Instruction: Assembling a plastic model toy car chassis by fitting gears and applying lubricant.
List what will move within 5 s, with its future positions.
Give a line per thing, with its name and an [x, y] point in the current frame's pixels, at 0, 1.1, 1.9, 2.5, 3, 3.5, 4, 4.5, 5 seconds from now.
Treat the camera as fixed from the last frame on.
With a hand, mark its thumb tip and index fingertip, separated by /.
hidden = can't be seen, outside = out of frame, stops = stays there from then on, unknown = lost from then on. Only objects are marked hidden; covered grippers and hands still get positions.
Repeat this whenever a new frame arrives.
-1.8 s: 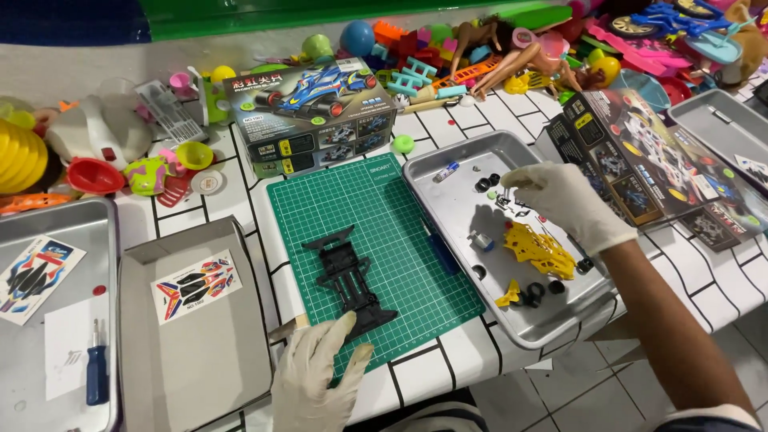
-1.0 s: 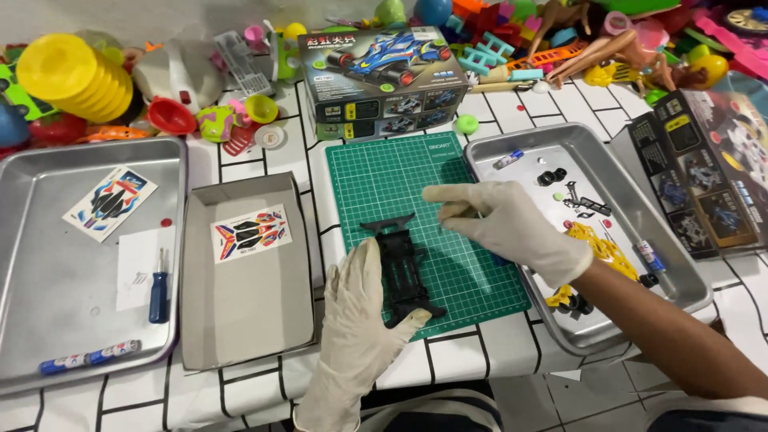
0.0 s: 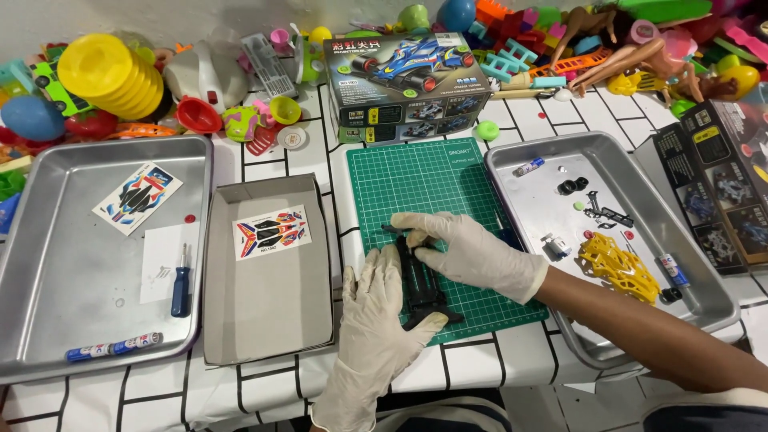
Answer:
tiny metal contact piece: [562, 168] [562, 168] [564, 162] [438, 226] [420, 235] [410, 247] stops
right hand: [418, 253]/[393, 223] [444, 243]/[420, 211] [575, 167]/[560, 172] [453, 228]/[441, 227] [430, 243]/[411, 209] [420, 254]/[395, 228] [420, 253]/[401, 232] [423, 260]/[405, 246] [421, 254]/[403, 235]

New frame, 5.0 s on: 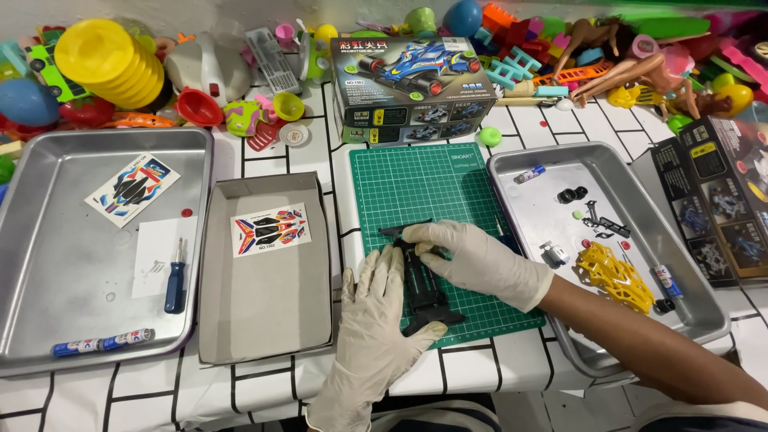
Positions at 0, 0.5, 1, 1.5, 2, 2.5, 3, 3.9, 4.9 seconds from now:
small silver and blue motor: [553, 254] [553, 254] [553, 254] [553, 254] [553, 254] [562, 249] [520, 227] [411, 255] [418, 251]
left hand: [446, 323]/[395, 253] [447, 324]/[396, 252] [447, 324]/[395, 253] [446, 324]/[395, 252] [450, 339]/[396, 248] [443, 329]/[396, 253] [442, 328]/[398, 254] [446, 333]/[383, 251] [438, 331]/[385, 248]
right hand: [422, 257]/[405, 237] [431, 257]/[404, 232] [423, 261]/[400, 233] [425, 255]/[401, 229] [643, 239]/[591, 147] [564, 257]/[559, 243] [523, 233]/[532, 225] [448, 262]/[447, 247] [597, 214]/[597, 202]

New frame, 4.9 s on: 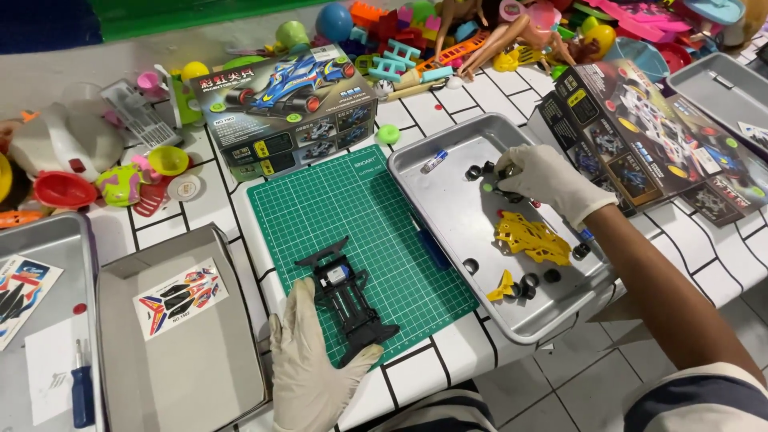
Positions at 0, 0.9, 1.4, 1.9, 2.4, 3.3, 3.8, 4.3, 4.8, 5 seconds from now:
black toy car chassis: [347, 301] [346, 301] [347, 302] [347, 300] [347, 302] [346, 301] [346, 300] [345, 302] [330, 304] [330, 304]
thin metal axle rod: hidden hidden hidden hidden hidden hidden [488, 198] [480, 200] [399, 300] [351, 359]
left hand: [378, 348]/[299, 284] [380, 348]/[301, 285] [380, 347]/[303, 284] [379, 347]/[303, 284] [380, 347]/[303, 286] [380, 345]/[302, 285] [377, 348]/[301, 284] [382, 349]/[302, 285] [360, 360]/[350, 332] [359, 366]/[364, 360]
right hand: [503, 185]/[500, 173] [519, 177]/[505, 176] [503, 186]/[492, 175] [501, 184]/[500, 185] [493, 191]/[480, 185] [507, 189]/[498, 184] [497, 198]/[487, 190] [484, 206]/[478, 196] [396, 339]/[373, 328] [395, 367]/[367, 357]

